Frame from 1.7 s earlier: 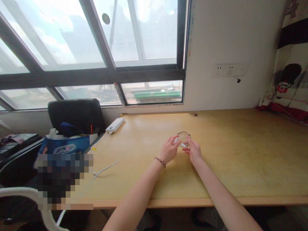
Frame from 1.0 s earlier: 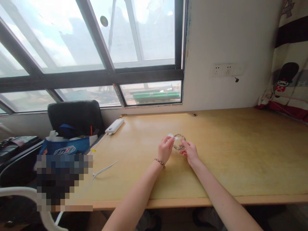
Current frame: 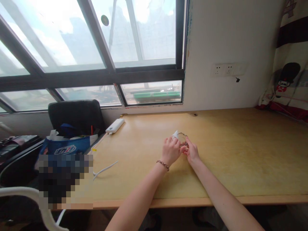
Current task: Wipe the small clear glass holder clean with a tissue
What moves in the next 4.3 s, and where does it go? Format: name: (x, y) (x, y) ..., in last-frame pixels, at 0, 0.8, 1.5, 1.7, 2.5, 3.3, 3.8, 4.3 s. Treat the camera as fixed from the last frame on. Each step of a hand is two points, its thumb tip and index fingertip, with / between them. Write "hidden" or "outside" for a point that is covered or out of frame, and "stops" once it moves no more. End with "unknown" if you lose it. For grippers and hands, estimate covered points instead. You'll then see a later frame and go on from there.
left hand: (185, 147)/(180, 146) (181, 145)/(179, 145) (181, 146)/(182, 148) (182, 147)/(184, 141) (181, 143)/(182, 148) (175, 138)/(178, 133) (172, 138)/(173, 131) (176, 138)/(179, 135)
right hand: (187, 138)/(183, 142) (186, 139)/(183, 143) (186, 139)/(184, 143) (185, 139)/(183, 144) (186, 139)/(185, 142) (192, 136)/(185, 137) stops

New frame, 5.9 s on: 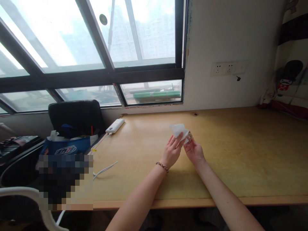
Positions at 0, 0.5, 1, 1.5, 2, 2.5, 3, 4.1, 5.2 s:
small clear glass holder: (188, 138) (190, 139) (188, 142) (187, 146) (188, 144) (191, 139) stops
white tissue: (180, 131) (175, 134) (180, 135) (179, 137) (178, 133) (177, 135) (177, 134) (176, 136) (182, 137)
left hand: (182, 146)/(186, 138) (183, 147)/(182, 136) (178, 142)/(185, 137) (180, 143)/(185, 137) (183, 147)/(186, 138) (185, 149)/(184, 138) (190, 152)/(186, 138) (182, 146)/(185, 139) (189, 152)/(191, 145)
right hand: (191, 137)/(190, 133) (191, 140)/(194, 140) unknown

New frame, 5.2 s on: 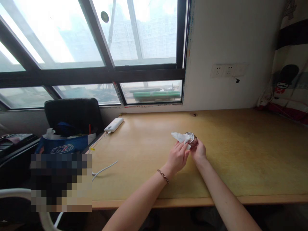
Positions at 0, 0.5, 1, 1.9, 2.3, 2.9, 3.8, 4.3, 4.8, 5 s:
small clear glass holder: (191, 141) (191, 144) (184, 144) (183, 146) (187, 141) (190, 140) (194, 139) (190, 141) (185, 143) (183, 145)
white tissue: (182, 137) (183, 138) (176, 134) (179, 133) (175, 139) (178, 135) (180, 135) (193, 139) (185, 132) (176, 131)
left hand: (189, 152)/(191, 145) (191, 156)/(194, 147) (184, 146)/(185, 138) (178, 142)/(183, 138) (176, 140)/(183, 138) (186, 149)/(185, 138) (189, 152)/(188, 140) (200, 165)/(199, 148) (195, 155)/(193, 140) (183, 144)/(184, 137)
right hand: (196, 138)/(193, 137) (193, 139)/(192, 140) (187, 140)/(186, 143) (189, 140)/(187, 144) (193, 140)/(191, 138) unknown

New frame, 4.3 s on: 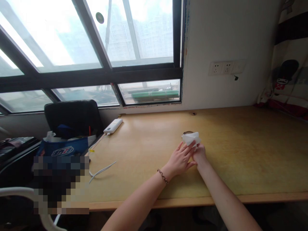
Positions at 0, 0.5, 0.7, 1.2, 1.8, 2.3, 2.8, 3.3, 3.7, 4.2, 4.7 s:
small clear glass holder: (189, 140) (184, 143) (182, 144) (187, 140) (187, 141) (192, 137) (188, 142) (182, 143) (185, 142) (185, 139) (191, 137)
white tissue: (192, 139) (183, 131) (174, 131) (174, 137) (176, 132) (180, 134) (182, 135) (172, 131) (182, 132) (175, 137) (177, 134)
left hand: (198, 165)/(198, 147) (193, 154)/(191, 140) (181, 143)/(182, 136) (178, 142)/(183, 141) (185, 147)/(184, 138) (190, 154)/(188, 142) (190, 154)/(190, 141) (178, 143)/(180, 136) (186, 151)/(188, 141) (176, 142)/(182, 143) (194, 158)/(187, 141)

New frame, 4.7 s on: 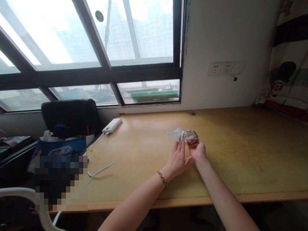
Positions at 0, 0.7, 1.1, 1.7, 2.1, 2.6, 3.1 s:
small clear glass holder: (190, 137) (182, 143) (180, 141) (185, 134) (208, 123) (212, 124) (214, 124)
white tissue: (177, 134) (172, 132) (176, 142) (177, 142) (183, 143) (181, 140) (181, 141)
left hand: (193, 157)/(187, 140) (178, 141)/(180, 136) (174, 139)/(181, 141) (175, 139)/(179, 140) (178, 142)/(180, 141) (175, 139)/(177, 137) (176, 140)/(178, 138)
right hand: (195, 137)/(195, 139) (188, 137)/(186, 142) (176, 146)/(177, 147) (183, 140)/(184, 139) (206, 127)/(208, 127) (212, 127)/(214, 127) (214, 125)/(216, 123)

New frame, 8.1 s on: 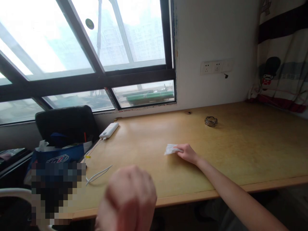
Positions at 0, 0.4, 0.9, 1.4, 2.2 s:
white tissue: (172, 150) (179, 144) (176, 142) (176, 138) (177, 138)
right hand: (177, 152)/(174, 152) (182, 144)/(180, 145) (184, 144)/(182, 142) (185, 141)/(186, 142) (186, 139)/(187, 140)

